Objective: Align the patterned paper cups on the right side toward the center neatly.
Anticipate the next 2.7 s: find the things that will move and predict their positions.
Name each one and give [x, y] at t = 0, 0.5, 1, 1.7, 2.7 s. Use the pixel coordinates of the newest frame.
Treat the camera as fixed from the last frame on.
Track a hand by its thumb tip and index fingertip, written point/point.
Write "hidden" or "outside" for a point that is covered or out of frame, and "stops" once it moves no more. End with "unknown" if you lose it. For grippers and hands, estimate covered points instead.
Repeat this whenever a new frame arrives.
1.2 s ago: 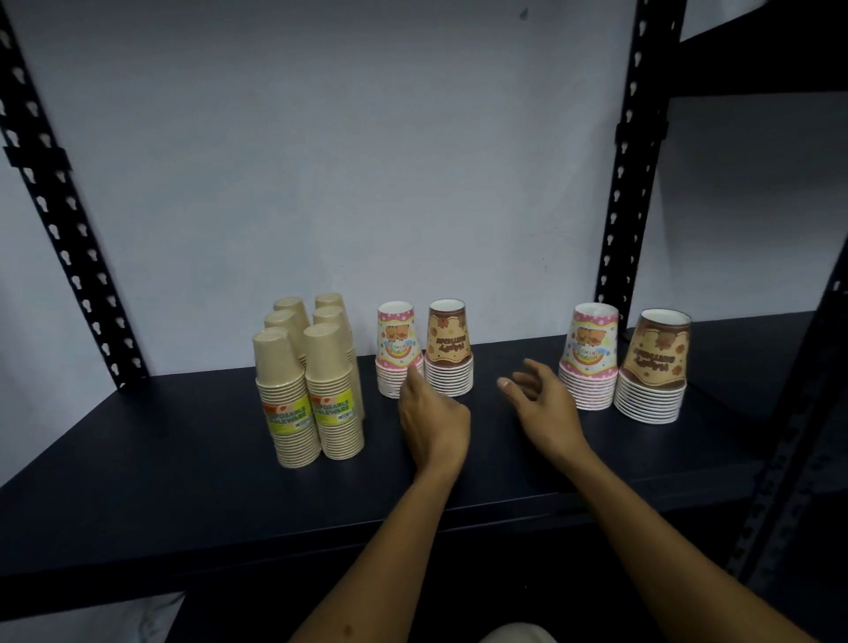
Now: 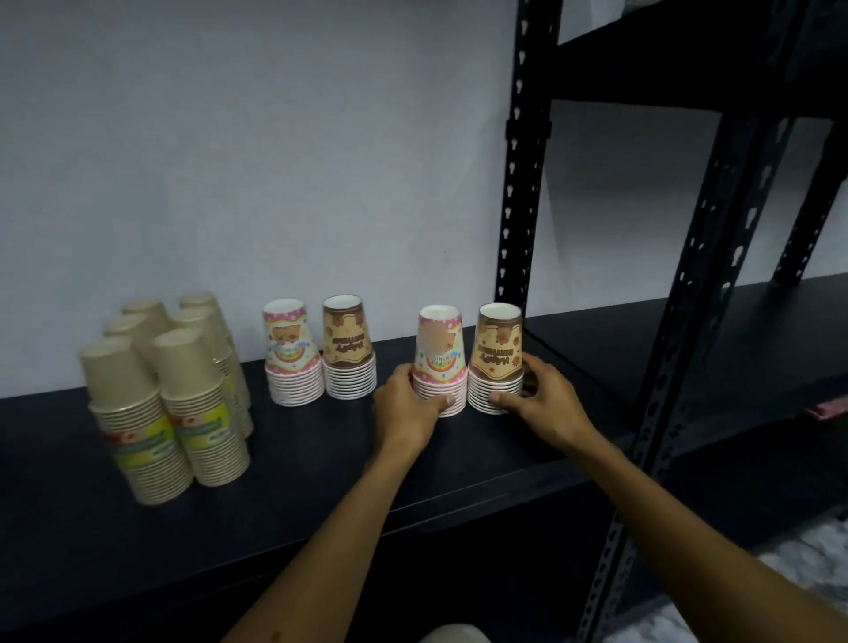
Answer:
stack of pink patterned paper cups: [440, 358] [323, 381] [299, 380] stops
stack of brown patterned paper cups: [497, 358] [388, 373] [366, 372] stops
left hand: [454, 397]/[423, 368] [344, 419]/[307, 399] [322, 419]/[280, 400] [315, 419]/[279, 400] [319, 421]/[282, 410]
right hand: [488, 397]/[499, 355] [390, 413]/[400, 362] [368, 412]/[381, 362] stops

